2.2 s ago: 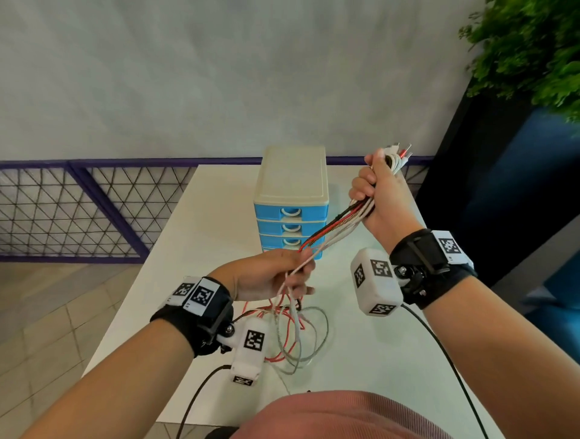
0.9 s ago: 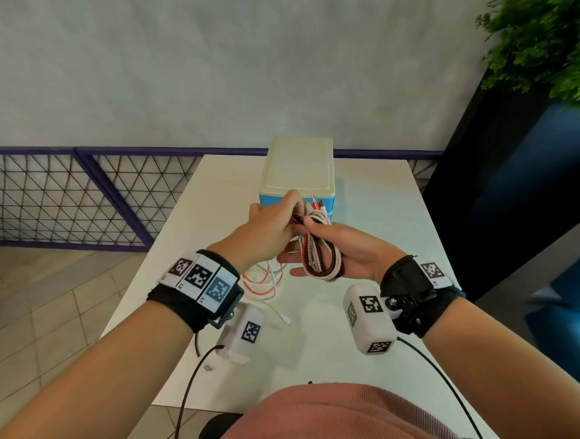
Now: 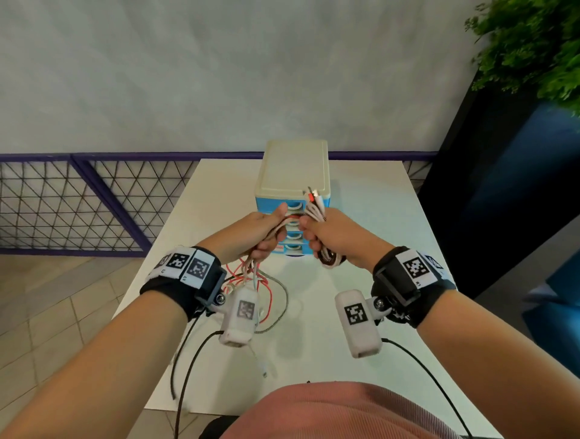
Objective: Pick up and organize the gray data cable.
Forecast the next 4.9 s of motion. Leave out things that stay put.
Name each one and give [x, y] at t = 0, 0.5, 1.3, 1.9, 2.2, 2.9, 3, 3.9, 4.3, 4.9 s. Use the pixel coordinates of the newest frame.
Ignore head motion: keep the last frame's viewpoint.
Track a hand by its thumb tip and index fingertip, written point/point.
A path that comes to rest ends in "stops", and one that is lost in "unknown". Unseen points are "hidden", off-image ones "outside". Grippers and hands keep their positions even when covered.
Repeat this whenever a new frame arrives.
bundle of red, white, gray and black data cables: [317, 228] [344, 200] [373, 171] [318, 216] [339, 214] [336, 215] [333, 214] [331, 206] [328, 212] [354, 210]
left hand: [291, 204]/[283, 236] [273, 263]/[263, 266] [229, 268]/[224, 272] [305, 193]/[308, 201] [301, 191]/[293, 224] [300, 207]/[298, 225] [304, 207]/[299, 219] [322, 229]/[316, 237] [343, 246]/[329, 269] [296, 244]/[297, 269]
right hand: [300, 218]/[302, 229] [336, 172]/[331, 184] [374, 140]/[369, 150] [292, 203]/[297, 212] [311, 205]/[306, 211] [315, 188]/[313, 204] [317, 176]/[311, 204] [307, 198]/[310, 212] [324, 170]/[319, 187] [357, 165]/[356, 181]

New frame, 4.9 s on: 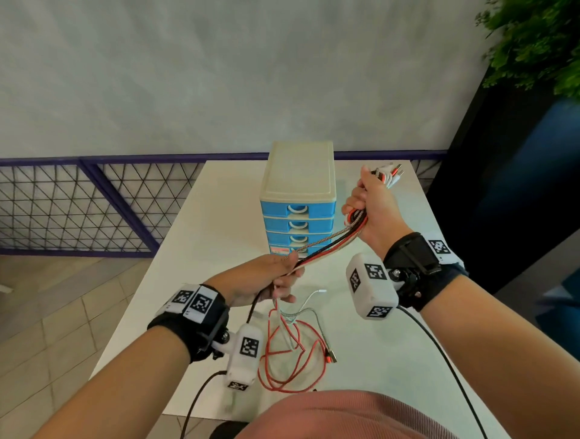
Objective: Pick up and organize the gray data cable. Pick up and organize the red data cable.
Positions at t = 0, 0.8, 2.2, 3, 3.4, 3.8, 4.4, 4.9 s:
bundle of red, white, gray and black data cables: [361, 215] [328, 240] [335, 237] [322, 241] [326, 237] [334, 232] [364, 223] [353, 239]
left hand: [301, 250]/[302, 275] [308, 216]/[316, 232] [286, 229]/[293, 253] [319, 237]/[322, 236] [332, 247]/[327, 260] [341, 259]/[333, 298] [308, 279]/[298, 302] [305, 255]/[298, 258]
right hand: [363, 168]/[363, 185] [304, 215]/[291, 233] [306, 231]/[304, 230] [290, 222]/[292, 233] [298, 227]/[296, 230] [319, 201]/[322, 208] [352, 198]/[364, 204] [331, 218]/[331, 221]

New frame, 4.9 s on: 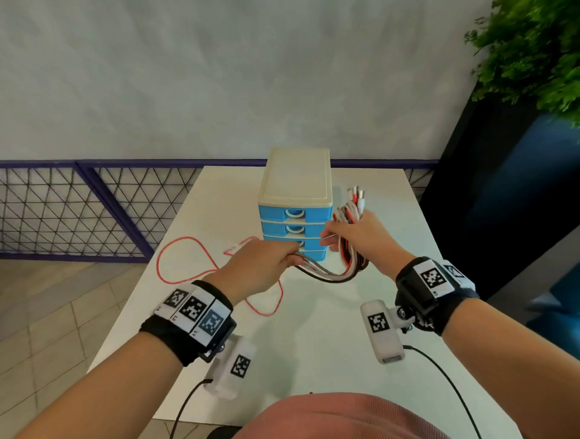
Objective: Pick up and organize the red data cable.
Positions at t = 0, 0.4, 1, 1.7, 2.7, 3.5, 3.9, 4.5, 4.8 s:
bundle of red, white, gray and black data cables: [349, 243] [333, 262] [325, 272] [337, 260] [324, 247] [339, 231] [334, 231] [378, 202] [389, 190]
left hand: [303, 257]/[295, 260] [310, 256]/[307, 258] [302, 248]/[294, 254] [274, 224]/[288, 254] [320, 228]/[328, 227] [310, 233]/[314, 221] [325, 230]/[338, 222] [280, 278]/[291, 278] [252, 265]/[279, 256]
right hand: [327, 222]/[327, 225] [306, 237]/[298, 240] [300, 261]/[294, 260] [312, 250]/[315, 250] [310, 208]/[292, 220] [324, 208]/[328, 212] [318, 200]/[316, 211] [368, 189]/[365, 193] [380, 178]/[379, 181]

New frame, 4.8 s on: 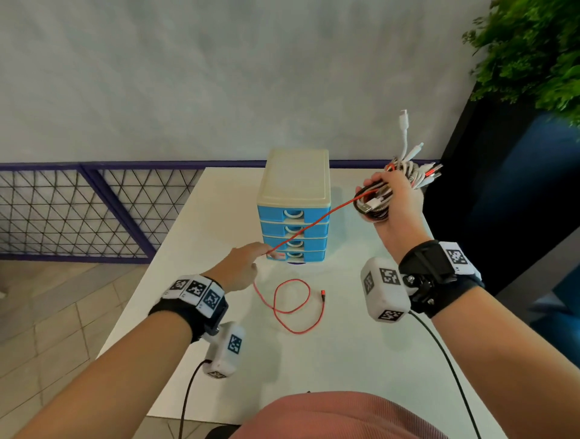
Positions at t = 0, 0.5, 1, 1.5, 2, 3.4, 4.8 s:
bundle of red, white, gray and black data cables: [385, 190] [341, 206] [360, 205] [327, 239] [350, 227] [375, 203] [356, 208]
left hand: [251, 265]/[277, 256] [308, 225]/[320, 240] [315, 278]/[316, 297] [306, 222]/[302, 226] [270, 234]/[275, 258] [226, 248]/[231, 270] [265, 243]/[277, 245]
right hand: [376, 179]/[375, 181] [327, 201]/[327, 203] [346, 191]/[343, 192] [310, 233]/[302, 233] [334, 218]/[334, 219] [363, 192]/[365, 192] [343, 198]/[344, 198]

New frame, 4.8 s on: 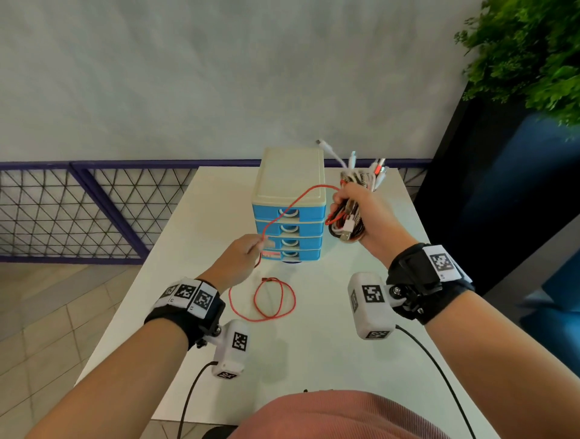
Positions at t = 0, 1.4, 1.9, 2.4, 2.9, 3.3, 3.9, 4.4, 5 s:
bundle of red, white, gray and black data cables: [352, 206] [325, 239] [371, 203] [329, 244] [348, 238] [327, 242] [362, 214] [334, 246] [329, 255]
left hand: [261, 242]/[273, 244] [325, 236]/[323, 240] [305, 284]/[298, 298] [302, 224]/[298, 234] [281, 230]/[282, 242] [323, 231]/[325, 236] [307, 252]/[299, 270] [300, 239]/[299, 247] [303, 231]/[301, 246]
right hand: [338, 197]/[340, 197] [303, 224]/[295, 218] [364, 186]/[364, 190] [312, 235]/[302, 236] [333, 230]/[333, 229] [314, 207]/[296, 222] [350, 201]/[355, 197] [314, 237]/[314, 231] [311, 246]/[307, 242]

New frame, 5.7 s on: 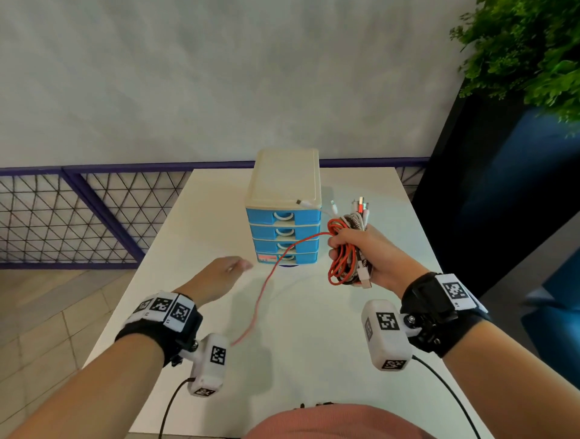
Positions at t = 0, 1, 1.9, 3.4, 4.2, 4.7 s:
bundle of red, white, gray and black data cables: [348, 250] [323, 252] [337, 247] [331, 248] [317, 260] [319, 267]
left hand: [244, 264]/[252, 272] [320, 251]/[323, 261] [285, 272]/[288, 280] [316, 257]/[312, 272] [299, 259]/[293, 248] [285, 263]/[290, 241]
right hand: [332, 242]/[334, 238] [311, 225]/[304, 245] [319, 237]/[321, 228] [316, 239]/[316, 234] [298, 246]/[292, 238] [301, 262]/[297, 254]

